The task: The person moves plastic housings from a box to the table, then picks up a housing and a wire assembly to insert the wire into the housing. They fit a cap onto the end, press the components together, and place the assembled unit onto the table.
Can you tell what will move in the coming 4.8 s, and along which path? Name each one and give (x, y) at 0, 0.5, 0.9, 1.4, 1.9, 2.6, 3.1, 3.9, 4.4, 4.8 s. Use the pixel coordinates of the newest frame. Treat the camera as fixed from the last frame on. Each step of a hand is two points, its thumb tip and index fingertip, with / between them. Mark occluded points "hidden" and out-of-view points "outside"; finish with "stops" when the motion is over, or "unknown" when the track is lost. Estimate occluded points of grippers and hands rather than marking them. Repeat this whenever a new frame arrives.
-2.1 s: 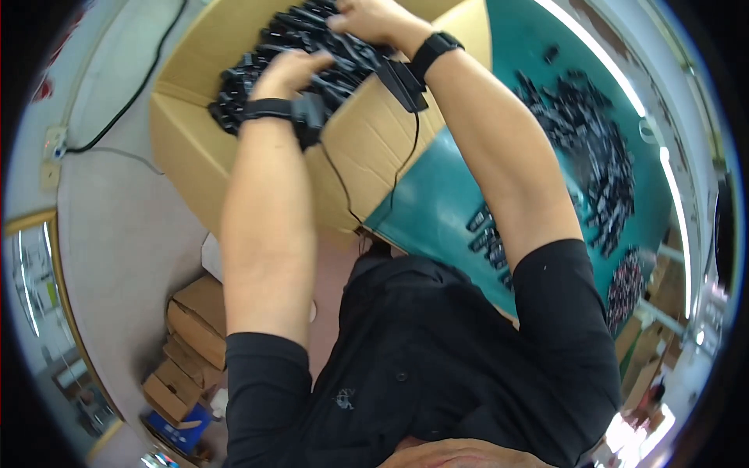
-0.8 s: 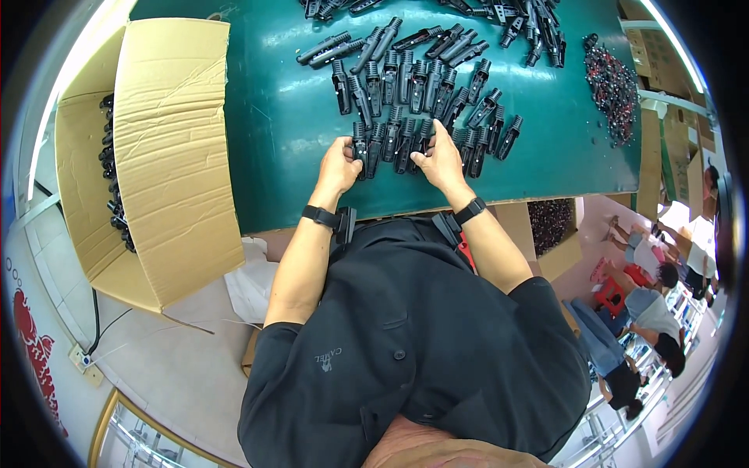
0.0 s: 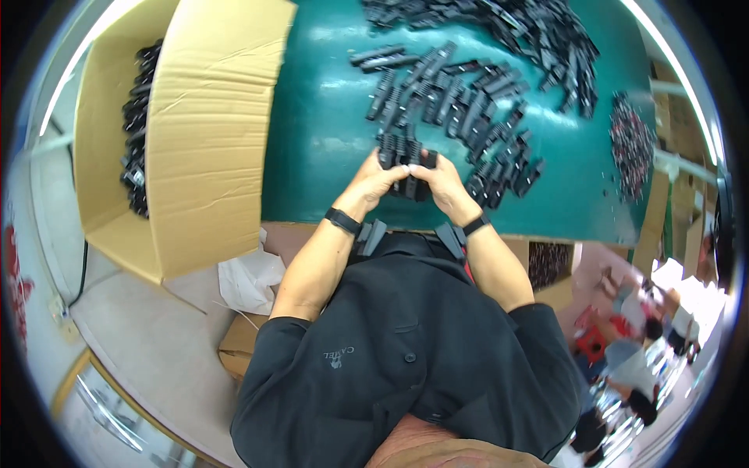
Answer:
bunch of black plastic housings: (406, 161) (250, 108) (79, 116) (189, 55) (227, 52) hidden hidden hidden hidden hidden
bunch of black plastic housings: (503, 175) (503, 175) (503, 175) (503, 175) (503, 175) (503, 175) (493, 182) (478, 184) (477, 184) (395, 90)
left hand: (411, 170)/(408, 151) (276, 137)/(256, 93) (73, 112)/(78, 94) (183, 40)/(202, 36) (219, 60)/(225, 71) (191, 51)/(200, 44) (286, 61)/(289, 46) (483, 197)/(471, 174) (488, 193)/(474, 173) (401, 138)/(367, 87)
right hand: (413, 168)/(415, 153) (287, 116)/(288, 62) (89, 89)/(98, 82) (191, 48)/(199, 38) (191, 38)/(199, 26) (444, 156)/(445, 146) (523, 176)/(543, 175) (490, 194)/(504, 176) (479, 188)/(488, 169) (414, 112)/(411, 60)

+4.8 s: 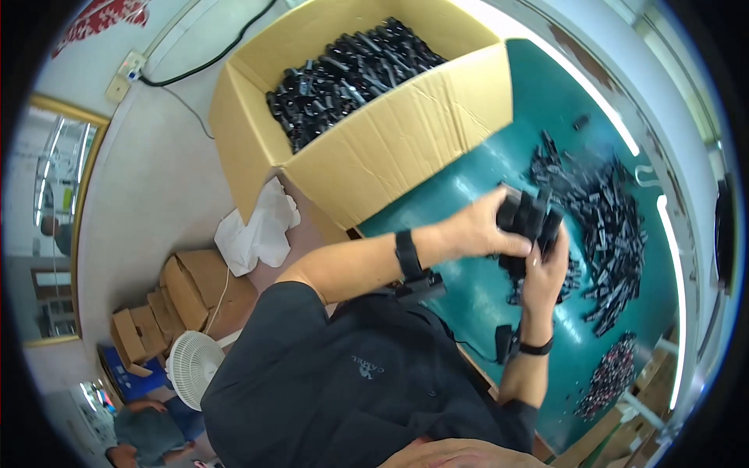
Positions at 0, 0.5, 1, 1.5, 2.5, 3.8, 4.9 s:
bunch of black plastic housings: (529, 222) (302, 46) (306, 87) (305, 98) hidden hidden hidden
bunch of black plastic housings: (507, 240) (507, 240) (507, 240) (507, 240) (507, 240) (492, 228) (521, 220)
left hand: (527, 250)/(524, 209) (303, 34)/(306, 41) (306, 76)/(312, 85) (297, 96)/(298, 100) (508, 201)/(524, 183) (481, 231)/(483, 207) (519, 233)/(519, 205)
right hand: (530, 243)/(551, 214) (305, 39)/(307, 28) (304, 92)/(308, 82) (308, 107)/(310, 100) (523, 302)/(527, 300) (485, 242)/(507, 243) (515, 237)/(540, 228)

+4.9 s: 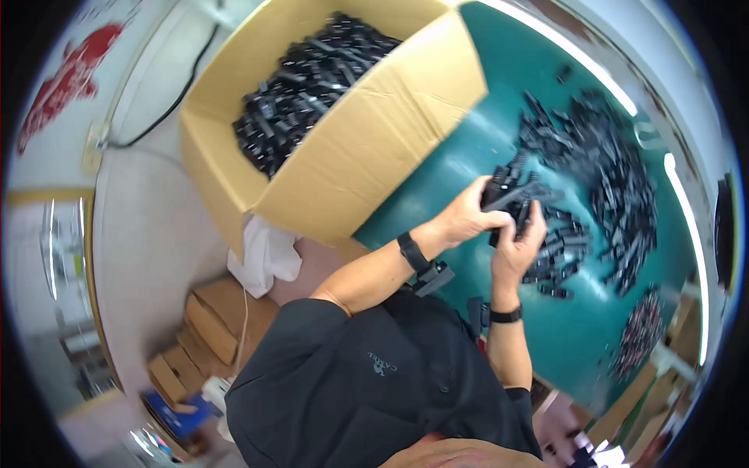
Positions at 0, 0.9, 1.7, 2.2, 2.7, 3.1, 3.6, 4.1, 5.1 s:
bunch of black plastic housings: (510, 201) (239, 109) hidden hidden hidden hidden hidden hidden hidden
bunch of black plastic housings: (539, 203) (539, 203) (539, 203) (539, 203) (536, 200) (520, 186) (505, 177) (507, 182) (530, 191)
left hand: (510, 218)/(506, 184) (241, 96)/(247, 100) (198, 60)/(202, 53) (530, 139)/(530, 125) (530, 196)/(528, 172) (510, 184)/(510, 160) (479, 174)/(481, 153) (488, 179)/(491, 155) (526, 194)/(521, 172)
right hand: (509, 218)/(534, 203) (240, 104)/(239, 99) (212, 37)/(216, 38) (542, 198)/(550, 192) (561, 214)/(562, 203) (543, 192)/(543, 180) (526, 185)/(531, 170) (494, 228)/(516, 210) (530, 193)/(534, 186)

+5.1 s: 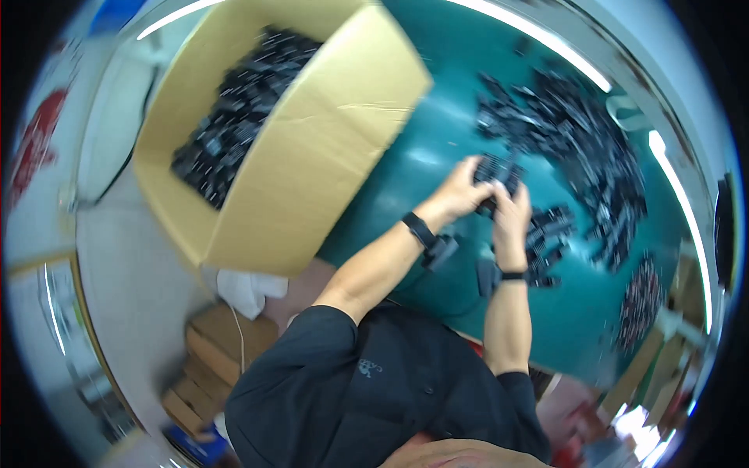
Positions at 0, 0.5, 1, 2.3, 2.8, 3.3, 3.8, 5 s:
bunch of black plastic housings: (497, 181) (186, 76) (211, 103) hidden hidden hidden hidden hidden
bunch of black plastic housings: (541, 252) (541, 252) (541, 252) (541, 252) (520, 243) (511, 243) (515, 222) (224, 183)
left hand: (493, 185)/(486, 160) (188, 93)/(186, 79) (199, 104)/(215, 98) (513, 208)/(517, 184) (506, 234)/(515, 195) (512, 238)/(507, 219) (514, 220)/(505, 184) (224, 168)/(230, 171)
right hand: (497, 184)/(502, 174) (192, 85)/(208, 72) (205, 113)/(215, 104) (517, 271)/(528, 267) (503, 266)/(529, 259) (504, 248)/(518, 245) (517, 220)/(522, 206) (233, 185)/(241, 178)

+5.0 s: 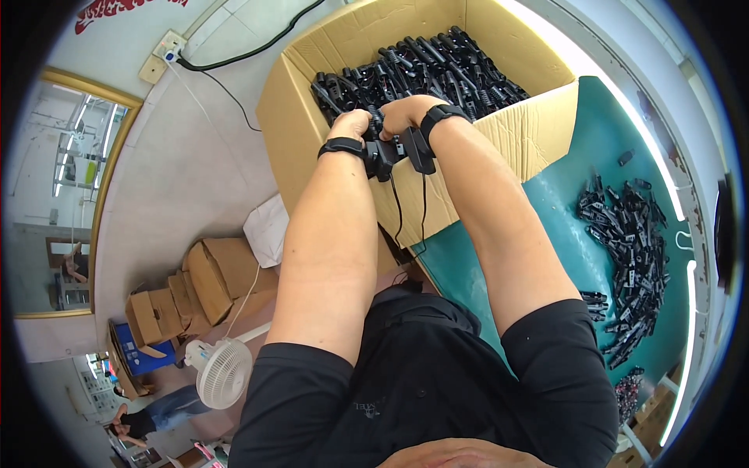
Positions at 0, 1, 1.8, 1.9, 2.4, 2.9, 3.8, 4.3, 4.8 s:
bunch of black plastic housings: (594, 305) (594, 305) (582, 318) (586, 316) (601, 303) (455, 28) (412, 98) hidden hidden
left hand: (371, 114)/(369, 120) (449, 53)/(440, 49) (584, 318)/(587, 299) (586, 320)/(587, 303) (598, 315)/(600, 295) (468, 54)/(465, 49) (399, 78)/(396, 96) (396, 22)/(398, 12) (506, 220)/(510, 217)
right hand: (386, 134)/(391, 133) (557, 339)/(561, 339) (576, 323)/(580, 331) (580, 322)/(582, 326) (594, 310)/(603, 306) (466, 49)/(474, 39) (402, 95)/(417, 69) (426, 33)/(437, 21) (525, 341)/(530, 334)

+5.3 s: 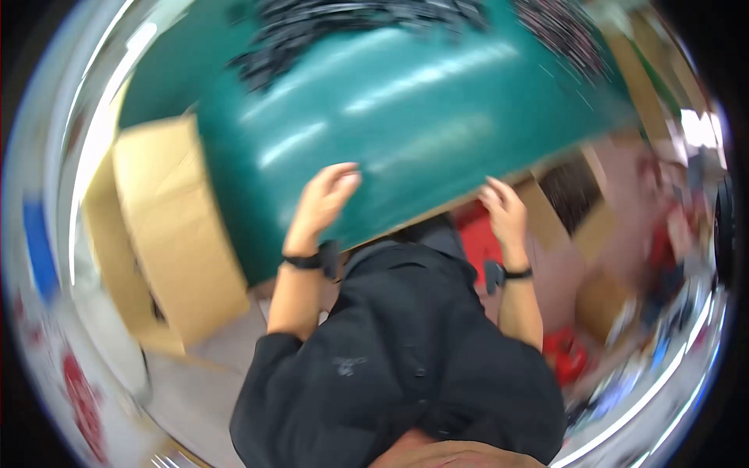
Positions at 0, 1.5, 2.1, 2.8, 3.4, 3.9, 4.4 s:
left hand: (353, 178)/(354, 169) (381, 169)/(363, 164) (405, 175)/(388, 172) (407, 209)/(394, 203) (401, 195)/(388, 188) (392, 155)/(368, 136) (479, 227)/(459, 206)
right hand: (487, 192)/(487, 181) (457, 124)/(447, 115) (481, 188)/(475, 185) (453, 204)/(449, 196) (474, 176)/(470, 165) (510, 141)/(500, 127) (388, 229)/(381, 222)

